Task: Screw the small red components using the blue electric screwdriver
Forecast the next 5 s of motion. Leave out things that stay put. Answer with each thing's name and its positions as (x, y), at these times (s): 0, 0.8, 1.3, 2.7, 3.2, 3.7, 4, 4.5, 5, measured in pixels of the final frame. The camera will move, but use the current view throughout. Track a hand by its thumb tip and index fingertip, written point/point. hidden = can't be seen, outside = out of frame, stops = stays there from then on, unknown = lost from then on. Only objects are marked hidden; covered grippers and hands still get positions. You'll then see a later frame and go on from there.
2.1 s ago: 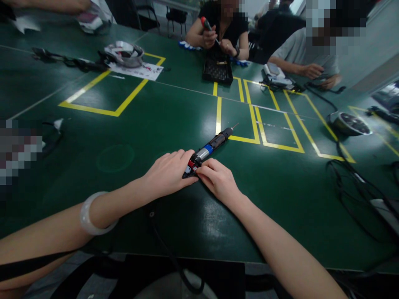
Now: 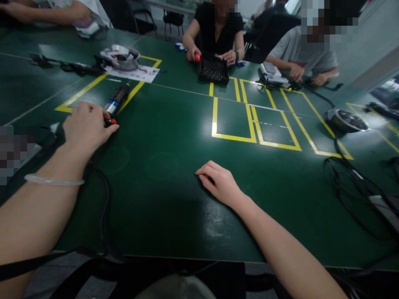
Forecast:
blue and black electric screwdriver: (114, 103) (112, 103) (112, 103) (112, 103) (111, 104) (143, 116) (163, 124) (199, 149) (201, 152)
small red component: (113, 121) (180, 150) (192, 173) (194, 174) (194, 175) (195, 175) (194, 174) (196, 174) (192, 175)
left hand: (120, 124)/(106, 118) (180, 156)/(180, 149) (192, 171)/(198, 170) (128, 123)/(105, 107) (125, 124)/(98, 118) unknown
right hand: (201, 176)/(196, 177) (200, 174)/(196, 173) (194, 174)/(198, 176) (196, 176)/(201, 173) (196, 177)/(200, 174) (196, 177)/(200, 174) (195, 177)/(200, 174) stops

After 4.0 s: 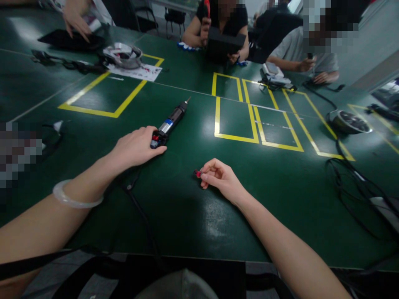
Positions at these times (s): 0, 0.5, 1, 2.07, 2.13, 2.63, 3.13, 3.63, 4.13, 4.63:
blue and black electric screwdriver: (168, 123) (204, 149) (207, 152) (208, 152) (208, 152) (176, 123) (134, 106) stops
small red component: (198, 174) (200, 174) (196, 174) (194, 173) (194, 172) (165, 139) (130, 123) (130, 121) (159, 128) (174, 144)
left hand: (167, 146)/(156, 133) (192, 175)/(190, 157) (193, 179)/(192, 162) (194, 176)/(192, 159) (193, 176)/(191, 158) (170, 143)/(159, 128) (139, 125)/(119, 117) (142, 125)/(128, 122) (161, 133)/(159, 128) (200, 178)/(200, 178)
right hand: (200, 177)/(204, 173) (198, 179)/(197, 177) (197, 179)/(195, 178) (201, 176)/(196, 174) (203, 175)/(198, 174) (206, 173)/(203, 174) (207, 172)/(205, 172) (208, 169)/(206, 170) (209, 167)/(207, 169) (200, 174)/(200, 179)

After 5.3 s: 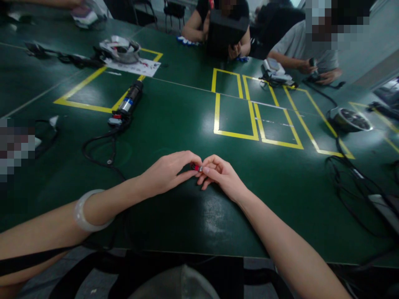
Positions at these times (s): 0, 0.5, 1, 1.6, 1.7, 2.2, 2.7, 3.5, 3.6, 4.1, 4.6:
blue and black electric screwdriver: (128, 101) (128, 101) (127, 102) (168, 121) (179, 127) (204, 146) (204, 146) (205, 145) (204, 146) (185, 127) (132, 101)
small red component: (197, 168) (202, 166) (203, 165) (202, 165) (202, 165) (195, 168) (192, 167) (190, 166) (189, 166) (171, 145) (126, 119)
left hand: (197, 172)/(199, 168) (149, 122)/(137, 101) (136, 124)/(113, 116) (165, 145)/(156, 131) (172, 152)/(166, 136) (191, 173)/(190, 155) (191, 174)/(190, 157) (194, 170)/(188, 155) (193, 169)/(188, 154) (177, 147)/(168, 134) (137, 121)/(114, 112)
right hand: (201, 168)/(203, 168) (204, 171)/(202, 163) (203, 172)/(202, 165) (203, 171)/(203, 164) (203, 171)/(202, 165) (198, 174)/(194, 174) (196, 171)/(192, 173) (199, 172)/(190, 171) (199, 172)/(190, 170) (204, 171)/(196, 167) (204, 173)/(197, 171)

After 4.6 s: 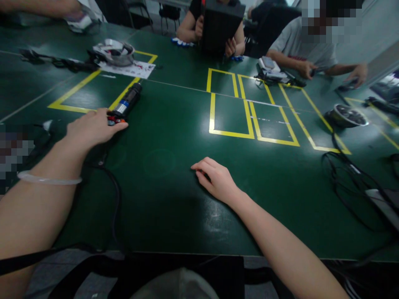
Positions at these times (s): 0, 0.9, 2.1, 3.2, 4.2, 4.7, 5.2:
blue and black electric screwdriver: (124, 103) (116, 101) (112, 102) (115, 102) (171, 124) (196, 144) (199, 146)
small red component: (120, 121) (109, 114) (191, 168) (193, 170) (194, 164) (192, 168) (188, 166)
left hand: (131, 123)/(108, 115) (120, 117)/(108, 115) (193, 174)/(199, 159) (126, 123)/(101, 114) (166, 149)/(161, 132) (187, 170)/(187, 152) (187, 172)/(190, 154)
right hand: (198, 172)/(191, 171) (198, 173)/(191, 172) (195, 165)/(196, 169) (194, 174)/(194, 168) (196, 170)/(195, 164) (194, 172)/(190, 170) (190, 171)/(187, 171)

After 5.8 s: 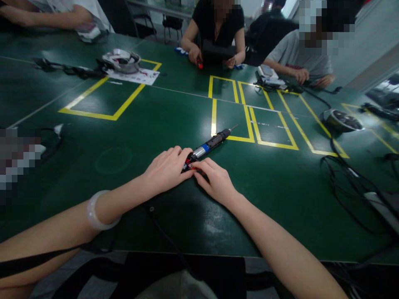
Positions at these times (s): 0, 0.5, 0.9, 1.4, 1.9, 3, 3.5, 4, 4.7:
blue and black electric screwdriver: (205, 148) (192, 138) (156, 117) (117, 105) (117, 105) (117, 106) (115, 105) (122, 108) (175, 128)
small red component: (190, 167) (177, 155) (146, 134) (111, 122) (112, 123) (110, 118) (107, 117) (115, 120) (166, 143)
left hand: (193, 169)/(190, 155) (181, 158)/(175, 142) (153, 134)/(139, 123) (124, 124)/(100, 115) (122, 126)/(99, 113) (118, 121)/(104, 117) (115, 119)/(102, 118) (123, 123)/(110, 120) (170, 145)/(167, 129)

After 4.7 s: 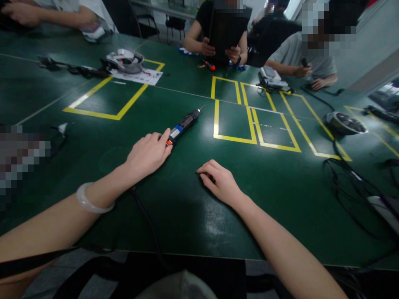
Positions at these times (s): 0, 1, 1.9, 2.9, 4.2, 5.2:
blue and black electric screwdriver: (179, 129) (203, 144) (206, 146) (205, 146) (131, 110) (131, 110)
small red component: (169, 144) (199, 175) (200, 168) (196, 166) (126, 127) (126, 126)
left hand: (173, 146)/(170, 130) (196, 173)/(197, 172) (193, 175)/(196, 154) (199, 168)/(196, 152) (140, 128)/(123, 124) (132, 127)/(122, 124)
right hand: (203, 175)/(197, 175) (198, 179)/(200, 175) (199, 173)/(204, 171) (203, 168)/(204, 173) stops

